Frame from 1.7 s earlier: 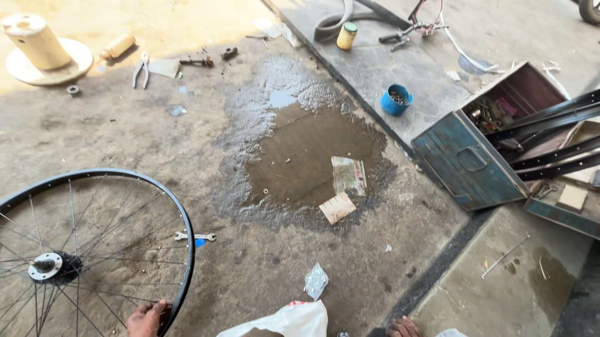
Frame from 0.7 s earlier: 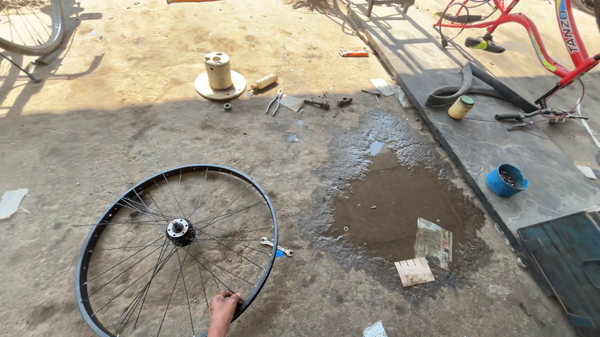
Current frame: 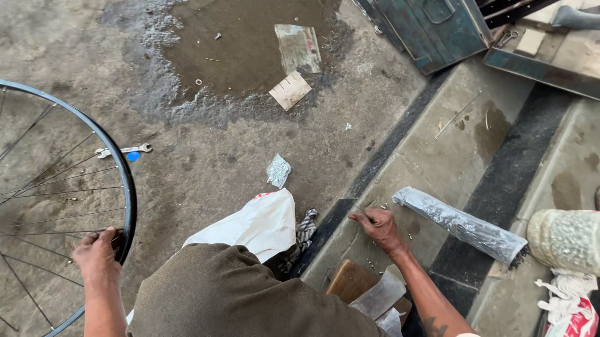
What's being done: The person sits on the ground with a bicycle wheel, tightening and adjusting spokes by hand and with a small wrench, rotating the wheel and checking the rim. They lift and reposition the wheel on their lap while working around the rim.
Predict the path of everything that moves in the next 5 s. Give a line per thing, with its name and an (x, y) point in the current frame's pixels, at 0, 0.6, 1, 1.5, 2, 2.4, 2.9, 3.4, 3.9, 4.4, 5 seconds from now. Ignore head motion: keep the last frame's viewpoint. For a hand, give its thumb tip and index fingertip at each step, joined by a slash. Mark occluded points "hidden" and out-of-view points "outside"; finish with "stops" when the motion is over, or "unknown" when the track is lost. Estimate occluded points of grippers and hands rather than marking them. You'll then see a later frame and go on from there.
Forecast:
black spoked bicycle wheel: (28, 206) outside outside outside (3, 195) (8, 196) (7, 194) (1, 196) outside outside outside
small silver spoke nipple: hidden (389, 211) (296, 194) (176, 173) hidden hidden hidden hidden hidden (89, 155) (112, 217)
left hand: (111, 222)/(109, 224) (129, 220)/(125, 217) (144, 205)/(140, 205) (149, 172)/(143, 175) (151, 177)/(146, 183) (148, 177)/(142, 180) (148, 177)/(142, 181) (150, 179)/(142, 183) (127, 176)/(121, 178) (44, 203)/(41, 207) (89, 227)/(87, 229)
right hand: (356, 215)/(370, 223) (387, 198)/(381, 193) (213, 188)/(206, 183) (180, 171)/(178, 168) (179, 174)/(178, 170) (181, 173)/(176, 167) (180, 177)/(177, 172) (179, 176)/(178, 173) (155, 172)/(153, 169) (102, 149)/(97, 150) (121, 216)/(116, 209)

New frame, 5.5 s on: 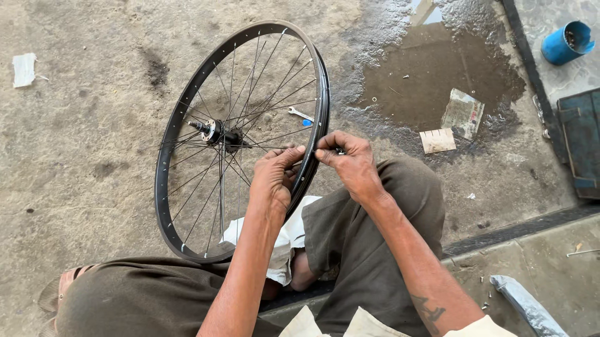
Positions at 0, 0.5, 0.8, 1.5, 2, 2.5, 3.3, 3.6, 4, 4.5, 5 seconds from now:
left hand: (300, 147)/(292, 146) (312, 142)/(303, 143) (314, 139)/(304, 140) (320, 140)/(309, 140) (323, 142)/(313, 139) (318, 140)/(307, 141) (321, 139)/(310, 141) (317, 141)/(307, 141) (314, 142)/(303, 142) (313, 140)/(302, 140) (319, 137)/(308, 136)
right hand: (317, 153)/(317, 148) (327, 150)/(327, 146) (328, 149)/(329, 147) (335, 146)/(336, 146) (339, 147)/(342, 147) (334, 143)/(336, 145) (336, 142)/(338, 146) (332, 147)/(334, 147) (328, 146)/(330, 148) (329, 141)/(330, 144) (334, 137)/(336, 139)

